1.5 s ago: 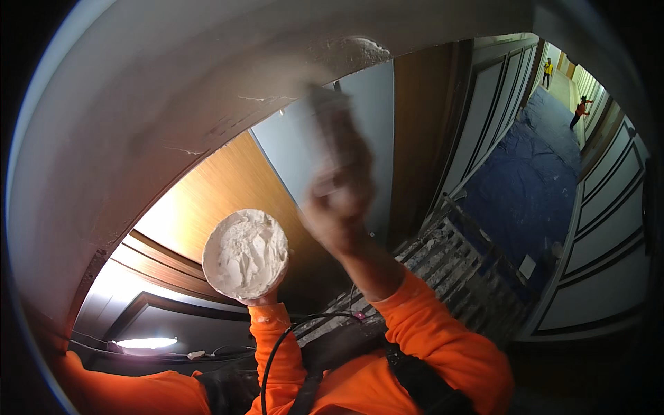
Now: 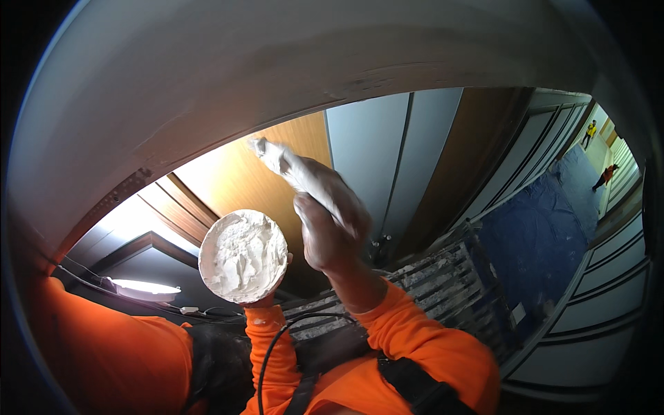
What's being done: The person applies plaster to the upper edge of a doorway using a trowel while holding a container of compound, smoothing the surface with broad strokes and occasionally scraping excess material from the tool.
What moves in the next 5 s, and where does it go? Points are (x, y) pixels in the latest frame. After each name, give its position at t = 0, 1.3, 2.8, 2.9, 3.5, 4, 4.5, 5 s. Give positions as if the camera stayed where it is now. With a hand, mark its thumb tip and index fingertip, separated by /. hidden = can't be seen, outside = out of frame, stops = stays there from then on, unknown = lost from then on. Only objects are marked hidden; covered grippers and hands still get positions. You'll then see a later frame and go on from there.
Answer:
round tub of white plaster: (244, 256) (211, 287) (217, 276) (216, 278) (215, 284) (236, 281) (233, 281) (228, 285)
flat plaster-covered scraper: (290, 169) (181, 172) (368, 145) (453, 136) (154, 209) (165, 176) (200, 168) (201, 156)
left hand: (217, 272)/(239, 235) (211, 285)/(201, 251) (227, 285)/(210, 255) (212, 289)/(208, 257) (192, 295)/(206, 263) (209, 287)/(218, 262) (204, 293)/(218, 265) (205, 293)/(221, 265)
right hand: (321, 192)/(330, 156) (175, 219)/(151, 176) (345, 181)/(375, 149) (439, 141)/(457, 129) (181, 224)/(162, 218) (173, 209)/(140, 191) (202, 199)/(198, 148) (213, 194)/(198, 146)

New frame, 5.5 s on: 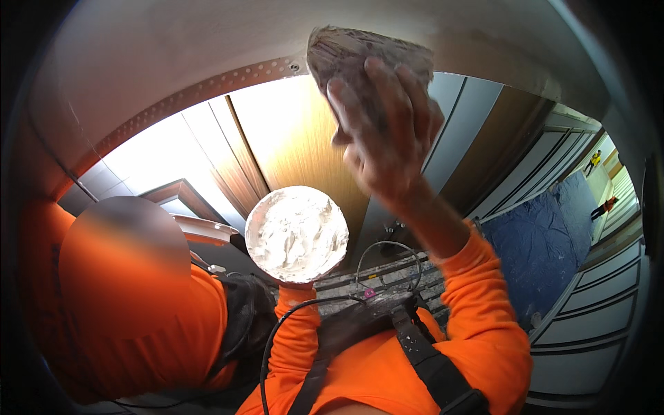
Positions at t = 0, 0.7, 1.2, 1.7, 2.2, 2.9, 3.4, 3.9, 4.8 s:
round tub of white plaster: (295, 233) (301, 229) (297, 228) (297, 232) (298, 233) (299, 234) (264, 270) (246, 287) (325, 235)
flat plaster-covered scraper: (368, 71) (328, 93) (398, 136) (207, 146) (258, 142) (492, 161) (388, 142) (197, 182) (383, 211)
right hand: (334, 129)/(329, 90) (350, 147)/(326, 139) (406, 178)/(388, 174) (247, 167)/(229, 168) (292, 177)/(280, 172) (478, 161)/(487, 146) (352, 162)/(395, 138) (194, 204)/(193, 175) (407, 222)/(393, 214)

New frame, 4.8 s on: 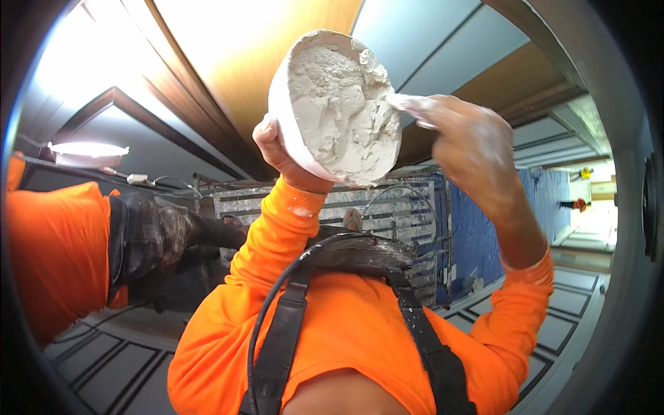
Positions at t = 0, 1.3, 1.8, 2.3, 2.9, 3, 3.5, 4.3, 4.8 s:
round tub of white plaster: (336, 108) (328, 111) (329, 108) hidden hidden hidden (333, 112) (319, 118) (323, 108)
flat plaster-covered scraper: (413, 106) (563, 106) (547, 73) (574, 61) (542, 49) (545, 67) (550, 9) (550, 72) outside
left hand: (258, 122)/(321, 62) (265, 102)/(309, 74) (268, 102)/(311, 73) unknown
right hand: (439, 129)/(423, 113) (564, 131)/(582, 128) (518, 88)/(552, 82) (553, 75)/(581, 62) (523, 61)/(549, 47) (536, 77)/(561, 70) (520, 21)/(571, 18) (512, 88)/(530, 66) (489, 53)/(472, 29)

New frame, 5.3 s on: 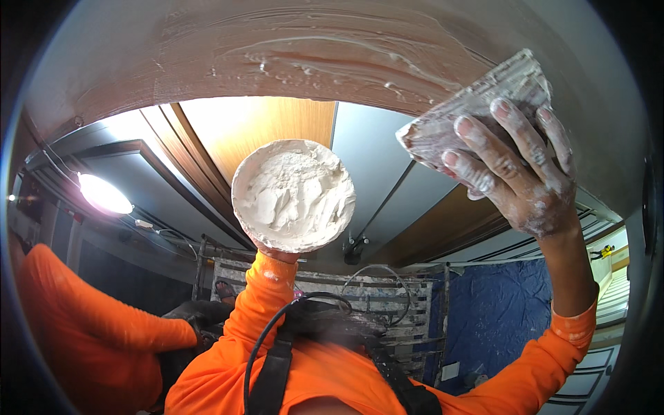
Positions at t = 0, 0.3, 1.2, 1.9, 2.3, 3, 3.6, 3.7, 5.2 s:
round tub of white plaster: (294, 196) (295, 198) (286, 201) (272, 203) (249, 216) (250, 206) hidden hidden hidden
flat plaster-covered scraper: (479, 116) (533, 155) (508, 89) (359, 135) (346, 104) (317, 166) (528, 167) (539, 168) (580, 142)
left hand: (235, 197)/(272, 165) (236, 200)/(269, 170) (248, 198)/(291, 176) (234, 212)/(266, 177) (213, 254)/(218, 209) (223, 259)/(216, 210) unknown
right hand: (471, 172)/(452, 154) (518, 189)/(520, 162) (499, 112)/(512, 82) (391, 151)/(368, 120) (361, 121)/(339, 101) (328, 192)/(325, 181) (525, 173)/(529, 166) (539, 173)/(544, 166) (578, 143)/(582, 139)

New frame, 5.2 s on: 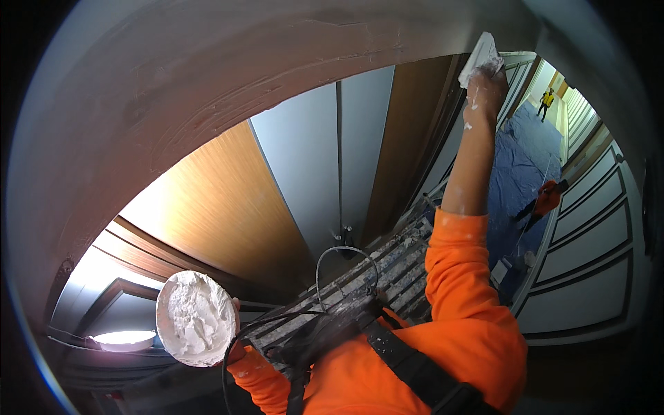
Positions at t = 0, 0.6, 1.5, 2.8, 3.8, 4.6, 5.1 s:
flat plaster-covered scraper: (481, 59) (497, 56) (490, 49) (470, 36) (406, 95) (405, 72) (419, 45)
right hand: (480, 64)/(484, 51) (493, 66)/(503, 54) (496, 56)/(491, 41) (465, 48)/(472, 20) (404, 121)/(399, 102) (398, 96)/(392, 83) (417, 72)/(422, 29)

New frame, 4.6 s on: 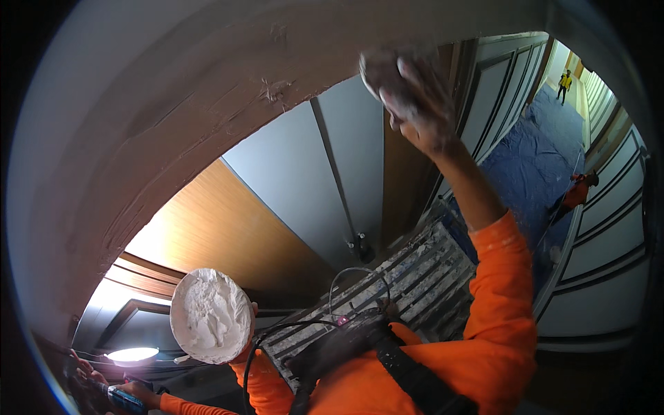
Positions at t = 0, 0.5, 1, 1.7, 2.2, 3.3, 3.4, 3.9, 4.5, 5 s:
flat plaster-covered scraper: (397, 75) (408, 42) (269, 123) (374, 82) (409, 91) (266, 101) (271, 131) (283, 101) (344, 94) (131, 251)
right hand: (394, 101)/(381, 90) (411, 73)/(409, 23) (273, 178)/(241, 138) (362, 128)/(355, 109) (403, 123)/(398, 105) (250, 154)/(229, 119) (256, 182)/(237, 155) (285, 142)/(285, 91) (336, 126)/(341, 94) (168, 279)/(107, 242)

